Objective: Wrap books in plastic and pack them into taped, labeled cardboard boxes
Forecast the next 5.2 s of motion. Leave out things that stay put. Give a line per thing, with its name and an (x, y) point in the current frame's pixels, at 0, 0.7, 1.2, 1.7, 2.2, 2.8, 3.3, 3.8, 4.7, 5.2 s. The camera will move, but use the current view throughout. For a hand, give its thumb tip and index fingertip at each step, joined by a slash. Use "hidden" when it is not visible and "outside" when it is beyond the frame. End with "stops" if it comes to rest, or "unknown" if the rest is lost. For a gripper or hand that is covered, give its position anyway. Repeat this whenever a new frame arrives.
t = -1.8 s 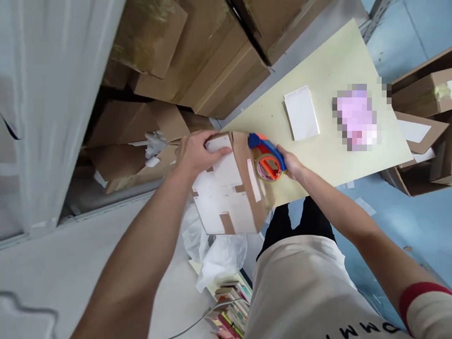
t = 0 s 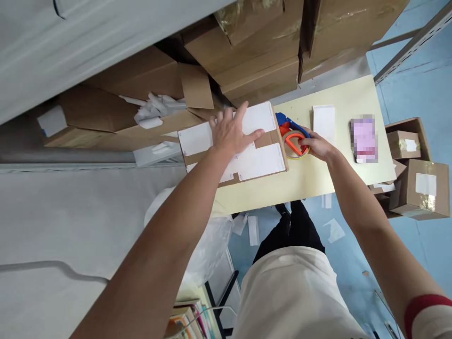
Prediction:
cardboard box with white labels: (234, 148) (234, 152) (248, 159) (240, 162) (230, 169) (240, 154) (236, 157) (228, 165) (229, 162) (226, 172)
blue and orange tape dispenser: (293, 137) (288, 189) (287, 132) (286, 178) (286, 226) (298, 221) (296, 150) (289, 152) (303, 211) (284, 227)
left hand: (261, 132)/(247, 102) (253, 130)/(237, 99) (266, 142)/(255, 102) (267, 140)/(259, 106) (265, 143)/(256, 125) (250, 96)/(239, 104) (218, 145)/(179, 133) (266, 112)/(262, 122) (260, 109)/(260, 119) (239, 173)/(225, 145)
right hand: (298, 143)/(290, 127) (290, 198)/(296, 174) (295, 137)/(285, 118) unknown

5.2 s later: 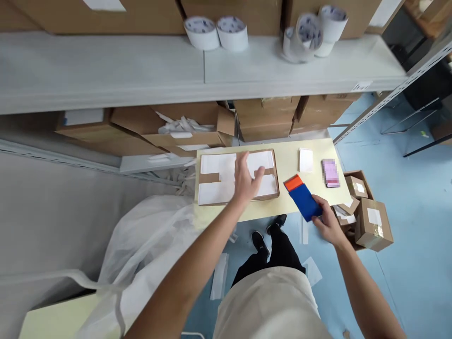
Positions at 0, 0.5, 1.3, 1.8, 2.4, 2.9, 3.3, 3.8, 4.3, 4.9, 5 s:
cardboard box with white labels: (237, 176) (237, 176) (237, 176) (237, 176) (237, 176) (242, 182) (253, 198) (252, 190) (248, 187) (249, 183) (250, 184)
blue and orange tape dispenser: (283, 213) (266, 207) (278, 63) (270, 50) stops
left hand: (265, 166)/(255, 153) (270, 225)/(258, 208) (275, 70)/(266, 68) (270, 57)/(251, 53) (204, 171)/(190, 165) (206, 201)/(211, 194) (211, 188)/(215, 187) (218, 176)/(221, 181) (261, 197)/(257, 179) (302, 169)/(301, 164) (301, 167)/(298, 164)

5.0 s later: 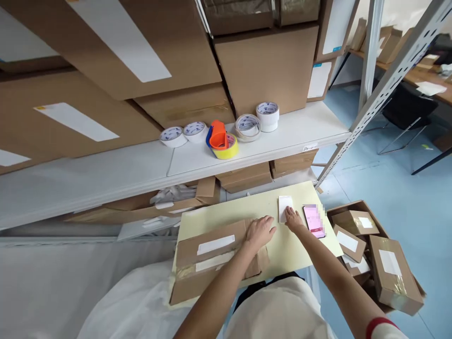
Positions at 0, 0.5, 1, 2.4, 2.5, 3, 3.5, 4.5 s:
white shipping label: (285, 208) (286, 210) (287, 212) (261, 200) (261, 205) (240, 252) (160, 322) outside
left hand: (274, 227)/(274, 223) (275, 228)/(273, 226) (282, 214)/(283, 217) (259, 190)/(260, 193) (260, 193)/(259, 195) (223, 274)/(230, 264) outside/(163, 328) outside
right hand: (288, 222)/(283, 209) (293, 222)/(288, 221) (286, 219)/(286, 207) (297, 210)/(297, 205) (293, 212)/(299, 201) (250, 248)/(262, 227) (177, 325)/(167, 322) outside

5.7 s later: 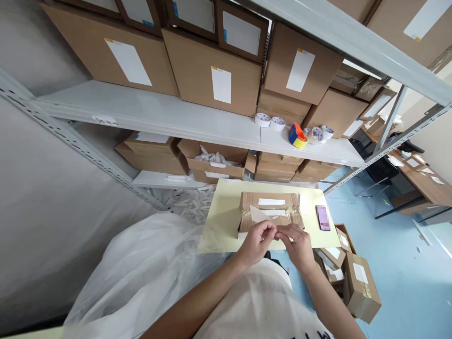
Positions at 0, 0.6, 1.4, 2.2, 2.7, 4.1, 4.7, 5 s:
white shipping label: (262, 218) (271, 220) (314, 208) (306, 184) (269, 189) (272, 221) (272, 209) (271, 209)
white label backing paper: hidden (259, 204) (281, 196) (246, 185) (184, 147) hidden hidden hidden
left hand: (277, 228)/(276, 236) (259, 215)/(254, 226) (274, 189)/(268, 194) (239, 185)/(237, 189) (200, 161)/(188, 150) (261, 219)/(259, 218) (258, 207)/(250, 201) (257, 207)/(251, 202)
right hand: (277, 231)/(271, 233) (285, 219)/(285, 227) (331, 218)/(329, 225) (318, 197)/(315, 201) (284, 199)/(283, 204) (290, 219)/(287, 222) (286, 207)/(284, 209) (285, 208)/(282, 210)

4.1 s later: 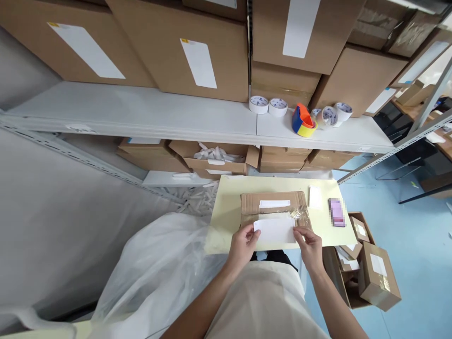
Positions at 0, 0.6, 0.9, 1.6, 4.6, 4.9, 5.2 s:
cardboard box with white labels: (274, 213) (274, 213) (274, 213) (275, 214) outside outside outside
white shipping label: (274, 231) (275, 213) (275, 212) (275, 211) (413, 261) (419, 247) hidden
left hand: (260, 230)/(259, 225) (260, 210)/(251, 203) (259, 209)/(252, 203) (257, 207)/(254, 206) (408, 232)/(396, 223) (413, 235)/(405, 223) (392, 244)/(384, 233)
right hand: (294, 231)/(292, 231) (291, 211)/(289, 211) (291, 211)/(288, 211) (290, 211)/(287, 209) (434, 293)/(434, 293) (434, 283)/(442, 290) (422, 284)/(419, 287)

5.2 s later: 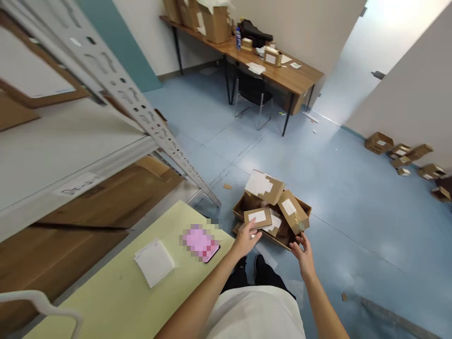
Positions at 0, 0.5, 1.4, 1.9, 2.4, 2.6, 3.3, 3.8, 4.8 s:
left hand: (261, 232)/(256, 217) (224, 295)/(215, 281) unknown
right hand: (295, 241)/(300, 232) (263, 241)/(263, 230) unknown

